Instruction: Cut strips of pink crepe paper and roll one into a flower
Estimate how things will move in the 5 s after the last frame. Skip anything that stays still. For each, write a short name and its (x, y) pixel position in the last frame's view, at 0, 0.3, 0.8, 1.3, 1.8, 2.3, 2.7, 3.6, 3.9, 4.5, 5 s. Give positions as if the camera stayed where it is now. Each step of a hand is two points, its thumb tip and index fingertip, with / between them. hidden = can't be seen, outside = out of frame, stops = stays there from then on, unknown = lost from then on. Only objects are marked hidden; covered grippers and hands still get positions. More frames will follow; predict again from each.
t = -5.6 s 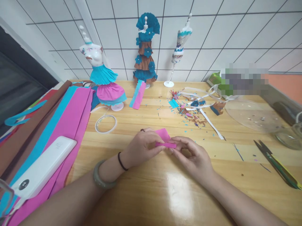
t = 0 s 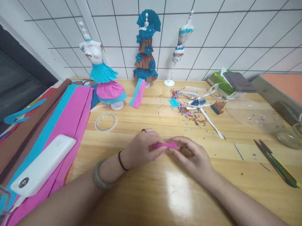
small pink crepe paper strip: (166, 145) (169, 144) (169, 145) (165, 150) (163, 151) (163, 150) (163, 149) (162, 152) (163, 150) stops
left hand: (166, 148)/(167, 148) (165, 148)/(166, 147) (166, 148)/(167, 146) (163, 143)/(167, 140) (163, 144)/(167, 142) (164, 145)/(166, 140) (164, 145)/(166, 141) (166, 147)/(168, 145) (165, 146)/(167, 144) (164, 143)/(165, 139) (161, 140)/(165, 138)

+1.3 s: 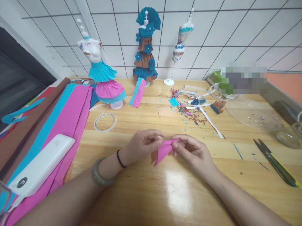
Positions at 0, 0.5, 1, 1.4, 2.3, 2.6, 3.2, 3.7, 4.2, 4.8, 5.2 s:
left hand: (163, 142)/(167, 139) (163, 143)/(167, 142) (163, 145)/(166, 140) (163, 144)/(166, 140) (165, 147)/(168, 145) (164, 146)/(166, 143) (163, 143)/(165, 139) (161, 139)/(164, 138) (162, 137)/(161, 140) (165, 149)/(168, 135) (166, 147)/(170, 147)

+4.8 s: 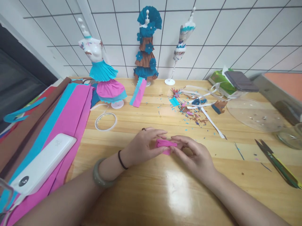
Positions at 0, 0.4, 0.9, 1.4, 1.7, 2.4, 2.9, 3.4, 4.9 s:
small pink crepe paper strip: (166, 145) (166, 146) (167, 147) (166, 152) (165, 152) (166, 143) (166, 146) stops
left hand: (166, 149)/(169, 135) (167, 147)/(171, 147) (164, 144)/(169, 143) (163, 141)/(164, 139) (162, 139)/(162, 140) (165, 146)/(167, 135) (166, 147)/(170, 142) (163, 146)/(168, 143) (164, 144)/(166, 140)

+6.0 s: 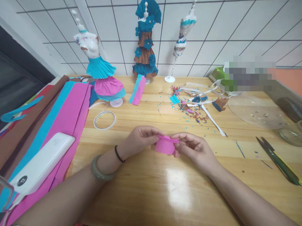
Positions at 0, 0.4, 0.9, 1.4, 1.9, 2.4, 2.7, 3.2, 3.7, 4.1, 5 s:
left hand: (161, 138)/(164, 136) (161, 137)/(165, 136) (166, 146)/(170, 143) (165, 145)/(169, 144) (162, 142)/(167, 140) (161, 140)/(166, 141) (163, 144)/(167, 140) (162, 142)/(166, 137) (165, 143)/(167, 140) (167, 144)/(169, 146) (164, 143)/(167, 139)
right hand: (174, 143)/(171, 140) (172, 143)/(171, 140) (173, 147)/(168, 148) (170, 148)/(166, 141) (171, 145)/(169, 140) (171, 146)/(168, 143) (170, 146)/(168, 141) (170, 145)/(169, 139) (171, 145)/(169, 142) (168, 148)/(165, 146) (173, 145)/(169, 140)

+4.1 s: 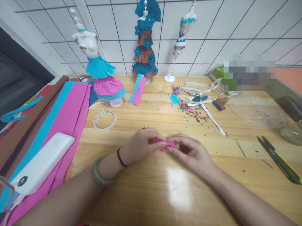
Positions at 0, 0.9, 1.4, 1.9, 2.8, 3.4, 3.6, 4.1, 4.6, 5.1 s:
small pink crepe paper strip: (165, 144) (167, 142) (167, 142) (165, 145) (168, 143) (169, 140) (169, 139) (168, 143) (167, 143) (167, 139)
left hand: (167, 144)/(169, 145) (164, 143)/(167, 138) (161, 139)/(166, 138) (164, 141)/(165, 133) (166, 144)/(169, 143) (165, 142)/(167, 140) (164, 141)/(165, 140) (164, 143)/(164, 141) (164, 143)/(169, 141) (165, 143)/(167, 138)
right hand: (169, 148)/(166, 145) (173, 145)/(169, 140) (175, 144)/(171, 139) (172, 146)/(169, 145) (173, 146)/(168, 143) (175, 144)/(169, 139) (175, 144)/(170, 138) (174, 143)/(171, 131) (173, 144)/(169, 140) (172, 145)/(168, 138)

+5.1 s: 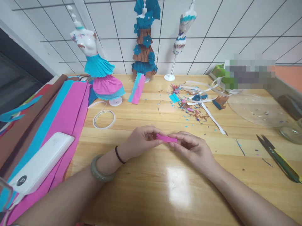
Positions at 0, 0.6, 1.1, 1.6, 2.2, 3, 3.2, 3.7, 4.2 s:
small pink crepe paper strip: (167, 138) (167, 139) (167, 138) (167, 138) (165, 138) (169, 142) (169, 142) (169, 144) (167, 142)
left hand: (164, 142)/(167, 137) (165, 142)/(166, 138) (162, 139)/(164, 135) (160, 137)/(164, 135) (161, 138)/(165, 137) (164, 144)/(167, 140) (164, 143)/(168, 139) (165, 143)/(167, 144) (164, 144)/(169, 142)
right hand: (172, 144)/(167, 137) (171, 143)/(167, 139) (173, 143)/(168, 137) (174, 143)/(169, 136) (173, 141)/(170, 138) (169, 147)/(166, 134) (170, 145)/(166, 140) (171, 146)/(166, 144) (171, 145)/(167, 143)

